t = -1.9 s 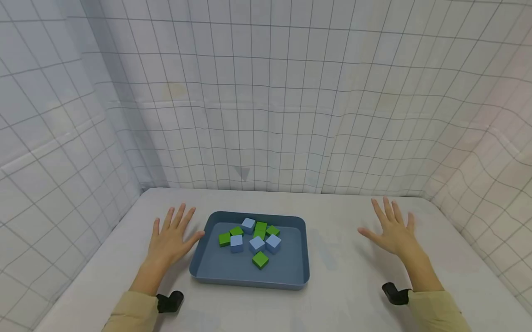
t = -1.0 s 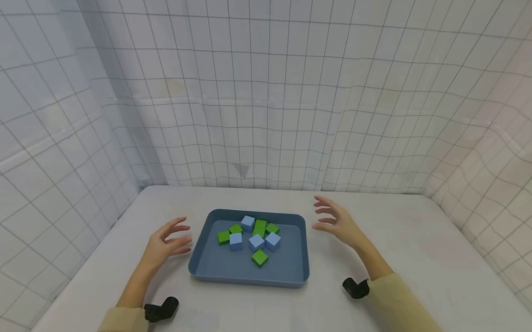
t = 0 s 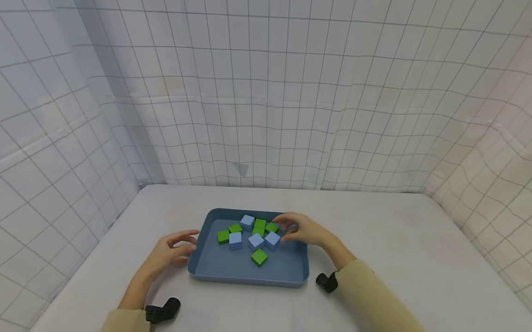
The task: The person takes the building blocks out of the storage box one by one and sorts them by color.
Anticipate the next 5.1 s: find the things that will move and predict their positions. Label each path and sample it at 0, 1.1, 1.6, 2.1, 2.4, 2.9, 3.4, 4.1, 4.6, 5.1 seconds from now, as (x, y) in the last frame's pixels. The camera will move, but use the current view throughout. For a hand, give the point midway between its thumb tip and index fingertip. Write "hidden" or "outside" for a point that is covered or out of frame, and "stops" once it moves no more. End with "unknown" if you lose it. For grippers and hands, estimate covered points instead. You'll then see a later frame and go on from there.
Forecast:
light blue cube block: (272, 241) (272, 240) (273, 239) (289, 221) (307, 217) (321, 223) stops
right hand: (268, 230) (265, 238) (267, 237) (284, 222) (301, 218) (316, 223) (317, 227) (317, 227) (301, 213) (269, 222)

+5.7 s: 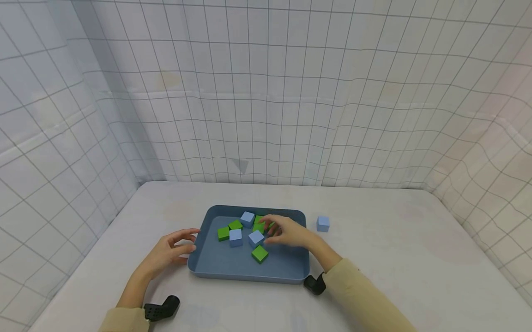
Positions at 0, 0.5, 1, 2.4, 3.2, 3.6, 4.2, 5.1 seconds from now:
light blue cube block: (256, 239) (256, 239) (255, 239) (293, 212) (339, 215) (341, 221) (338, 224) (337, 225)
right hand: (253, 232) (250, 236) (247, 237) (288, 213) (333, 216) (335, 221) (331, 224) (323, 210)

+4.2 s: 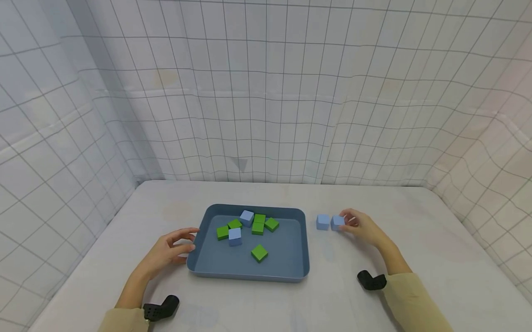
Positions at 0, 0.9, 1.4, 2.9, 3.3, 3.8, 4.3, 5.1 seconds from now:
light blue cube block: (235, 236) (235, 236) (235, 236) (235, 236) (235, 236) (235, 236) (235, 237) (252, 224)
right hand: (331, 222) (323, 208) (291, 209) (231, 233) (230, 233) (229, 234) (229, 235) (247, 224)

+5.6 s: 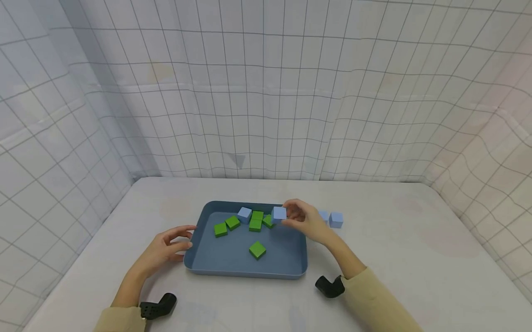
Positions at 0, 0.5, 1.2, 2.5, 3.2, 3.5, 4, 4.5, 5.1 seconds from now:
light blue cube block: (279, 215) (309, 207) (348, 208) (350, 222) stops
right hand: (275, 215) (306, 208) (343, 209) (345, 221) (343, 209) (325, 200) (285, 195) (260, 193) (241, 209)

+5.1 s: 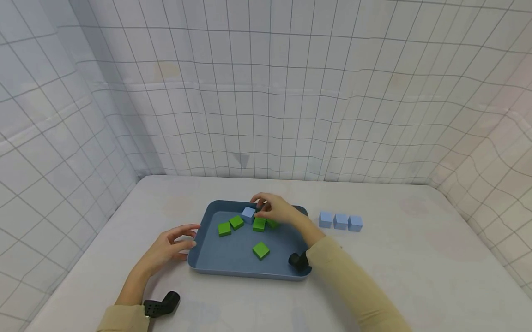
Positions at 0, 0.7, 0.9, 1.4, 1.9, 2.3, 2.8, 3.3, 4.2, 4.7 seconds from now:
light blue cube block: (248, 214) (246, 215) (246, 217) (245, 219) (246, 219) (246, 213) (261, 204) (283, 201) (330, 205) (357, 211)
right hand: (245, 209) (240, 214) (239, 215) (238, 217) (239, 219) (240, 213) (255, 204) (278, 202) (325, 207) (351, 210)

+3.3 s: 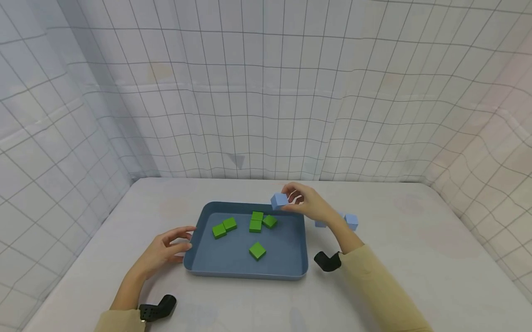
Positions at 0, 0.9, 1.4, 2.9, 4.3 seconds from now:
light blue cube block: (278, 201) (325, 204) (352, 209) (365, 222) (363, 225)
right hand: (274, 202) (321, 206) (346, 209) (360, 222) (330, 206)

